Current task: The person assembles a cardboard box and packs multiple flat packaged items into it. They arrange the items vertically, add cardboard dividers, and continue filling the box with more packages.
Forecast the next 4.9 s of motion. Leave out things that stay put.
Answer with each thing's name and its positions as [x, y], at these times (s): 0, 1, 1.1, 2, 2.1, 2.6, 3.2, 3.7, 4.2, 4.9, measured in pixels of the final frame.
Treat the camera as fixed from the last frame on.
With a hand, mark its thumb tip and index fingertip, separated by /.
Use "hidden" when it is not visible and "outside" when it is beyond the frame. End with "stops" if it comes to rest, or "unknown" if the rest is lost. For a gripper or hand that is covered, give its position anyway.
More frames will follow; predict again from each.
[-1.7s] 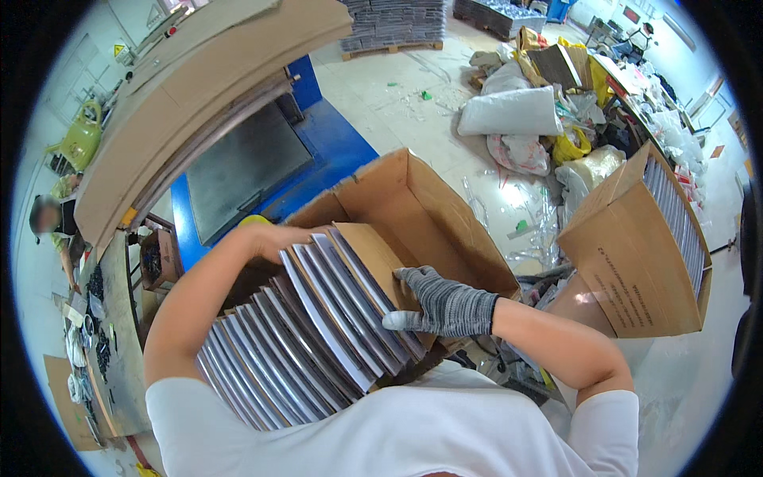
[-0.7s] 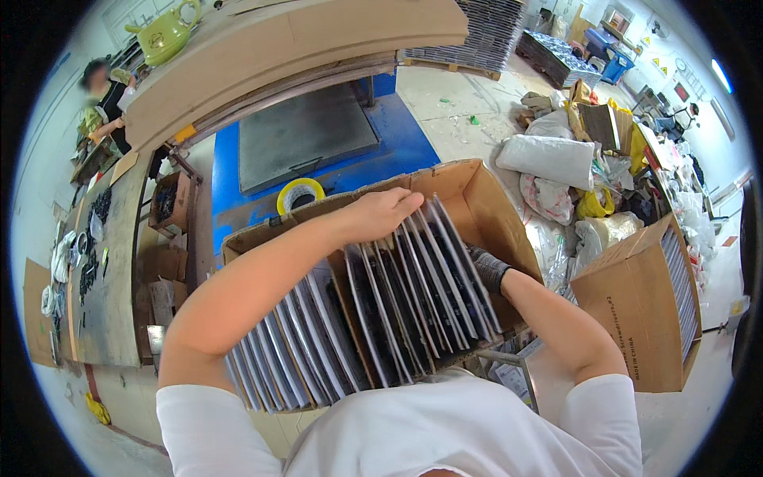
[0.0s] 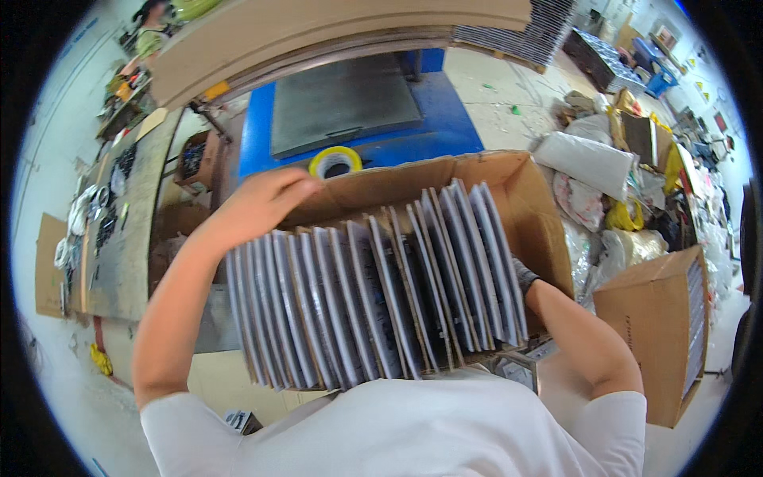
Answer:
stack of flat cardboard-backed tool packs: [467, 265] [470, 266] [474, 267] [445, 278] [443, 276] [456, 274] [461, 300] hidden hidden hidden
stack of flat cardboard-backed tool packs: hidden hidden hidden hidden hidden hidden [706, 383] [683, 370] [688, 375] [682, 379]
left hand: [312, 190]/[314, 185] [253, 278]/[234, 240] [252, 255]/[243, 220] [477, 188]/[447, 202] [473, 180]/[444, 194] [463, 189]/[440, 207] [493, 266]/[482, 256] [667, 338]/[671, 333] [676, 394]/[679, 386] [678, 368]/[677, 361]
right hand: [473, 245]/[458, 258] [483, 234]/[465, 245] [487, 233]/[469, 243] [480, 274]/[473, 265] [479, 273]/[471, 266] [478, 274]/[474, 266] [595, 280]/[606, 261] [684, 352]/[693, 358] [683, 365]/[692, 364] [676, 366]/[691, 370]

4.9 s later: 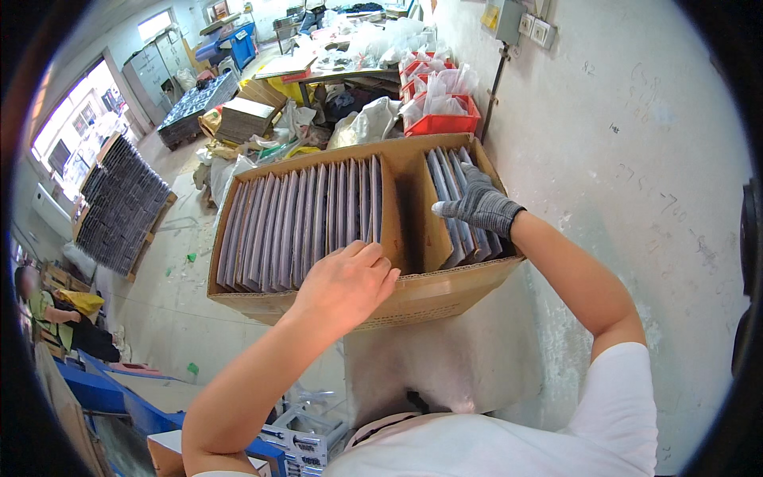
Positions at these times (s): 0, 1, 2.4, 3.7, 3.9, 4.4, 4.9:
stack of flat cardboard-backed tool packs: [459, 205] [454, 190] outside outside outside outside outside
stack of flat cardboard-backed tool packs: [360, 205] [360, 205] hidden [392, 180] [378, 189] [395, 189] [421, 211]
left hand: [397, 273]/[384, 274] [462, 209]/[413, 192] outside outside outside [212, 449]/[208, 437] [392, 239]/[390, 220]
right hand: [434, 212]/[465, 155] [456, 191]/[445, 206] outside/[184, 470] [380, 191]/[407, 172] [368, 195]/[380, 201] [368, 163]/[396, 164] [378, 170]/[415, 150]

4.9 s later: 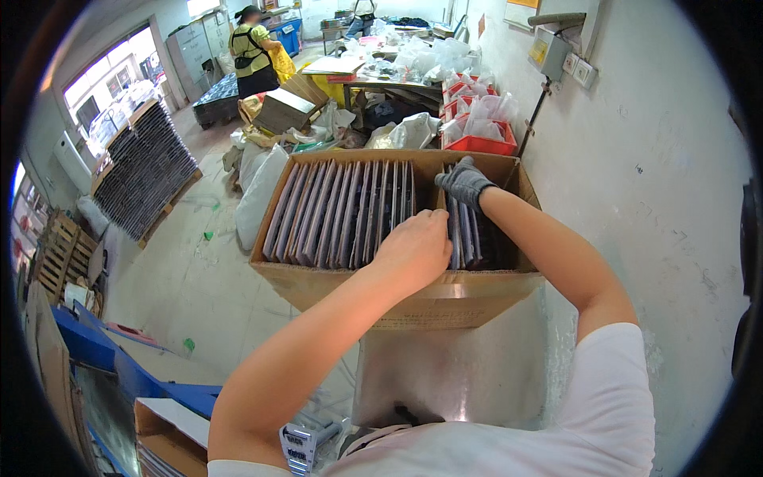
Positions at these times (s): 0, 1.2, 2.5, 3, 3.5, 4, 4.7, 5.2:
stack of flat cardboard-backed tool packs: [463, 221] [358, 132] [179, 442] [192, 454] [192, 454] hidden hidden hidden
stack of flat cardboard-backed tool packs: [389, 205] hidden hidden hidden [366, 232] [401, 215] [407, 218] [447, 235]
left hand: [444, 237]/[442, 220] [371, 254]/[257, 155] [171, 457]/[156, 447] [178, 447]/[158, 427] [251, 344]/[255, 324] [355, 250]/[371, 233] [363, 260]/[376, 238] [364, 253]/[363, 240]
right hand: [428, 176]/[462, 164] [443, 171]/[436, 108] [175, 441]/[164, 417] [193, 450]/[173, 432] [375, 222]/[389, 195] [420, 204]/[423, 205] [383, 223]/[425, 170] [440, 233]/[472, 184]

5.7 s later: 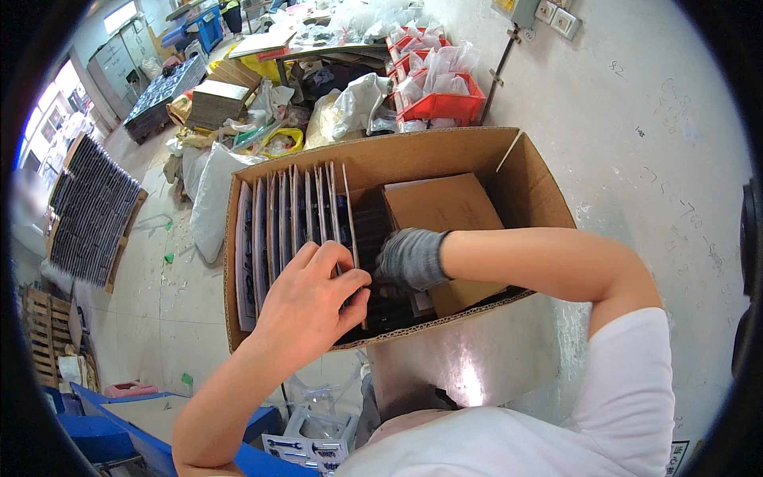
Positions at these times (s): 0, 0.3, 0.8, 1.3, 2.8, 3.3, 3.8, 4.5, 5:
stack of flat cardboard-backed tool packs: [451, 233] [453, 230] [479, 231] stops
stack of flat cardboard-backed tool packs: [328, 227] [321, 231] [335, 247] [371, 247] [352, 241] [356, 241] [380, 250] [362, 247] [361, 242]
stack of flat cardboard-backed tool packs: [268, 236] [268, 236] [268, 236] [302, 252] hidden [285, 254] [295, 279] [278, 256] [276, 246]
left hand: [358, 296]/[365, 283] [354, 301]/[361, 288] [294, 273]/[295, 238] [296, 266]/[259, 217] unknown
right hand: [396, 284]/[395, 276] [420, 280]/[417, 273] [350, 215]/[353, 227] [353, 240]/[395, 204] [307, 226]/[364, 151] [305, 223]/[360, 149] [309, 216]/[367, 158] [312, 225]/[371, 149] [314, 221]/[377, 149]

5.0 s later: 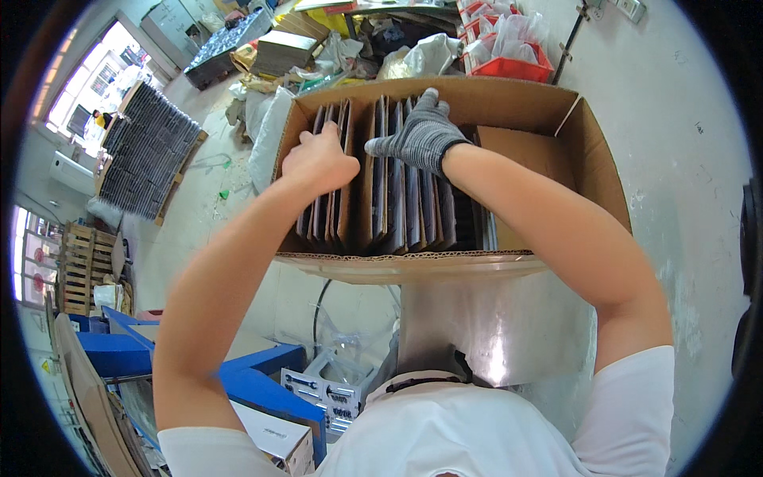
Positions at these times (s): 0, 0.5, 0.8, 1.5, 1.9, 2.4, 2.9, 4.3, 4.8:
stack of flat cardboard-backed tool packs: [411, 179] [448, 190] [428, 192] [401, 201] [372, 214] [381, 204] [393, 208] [428, 189] [428, 189]
stack of flat cardboard-backed tool packs: [328, 173] [311, 151] [256, 144] [268, 157] [200, 176] [214, 192] [233, 190] [237, 189] [288, 156]
left hand: [337, 163]/[322, 130] [254, 135]/[258, 106] [189, 179]/[210, 157] [196, 201]/[215, 182] [177, 227]/[192, 205] [173, 242]/[187, 219] [180, 247]/[190, 226] [163, 229]/[178, 213] [252, 131]/[252, 112]
right hand: [366, 150]/[436, 93] [435, 154]/[485, 121] [439, 145]/[465, 147] [426, 137]/[432, 114] [333, 184]/[305, 176] [376, 194]/[358, 192] [325, 218]/[330, 215] [350, 194]/[355, 184] [335, 147]/[329, 168]

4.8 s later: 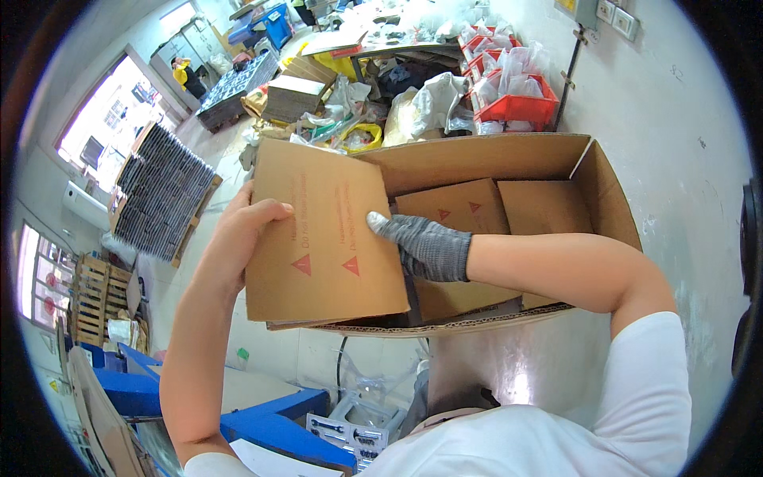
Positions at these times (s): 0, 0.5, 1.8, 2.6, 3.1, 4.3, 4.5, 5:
stack of flat cardboard-backed tool packs: [459, 244] [459, 244] [459, 244] [454, 249] [444, 251] [444, 235] stops
stack of flat cardboard-backed tool packs: [328, 236] [368, 251] [358, 233] [336, 222] [336, 222] [322, 214] stops
left hand: [286, 207]/[280, 180] [365, 236]/[335, 196] [354, 248]/[341, 209] [434, 309]/[479, 264] [405, 261]/[410, 220] [361, 235]/[356, 213] stops
right hand: [367, 216]/[359, 233] [379, 249]/[381, 244] [347, 250]/[369, 225] [479, 229]/[470, 197] [476, 255]/[465, 208] [482, 248]/[471, 201] stops

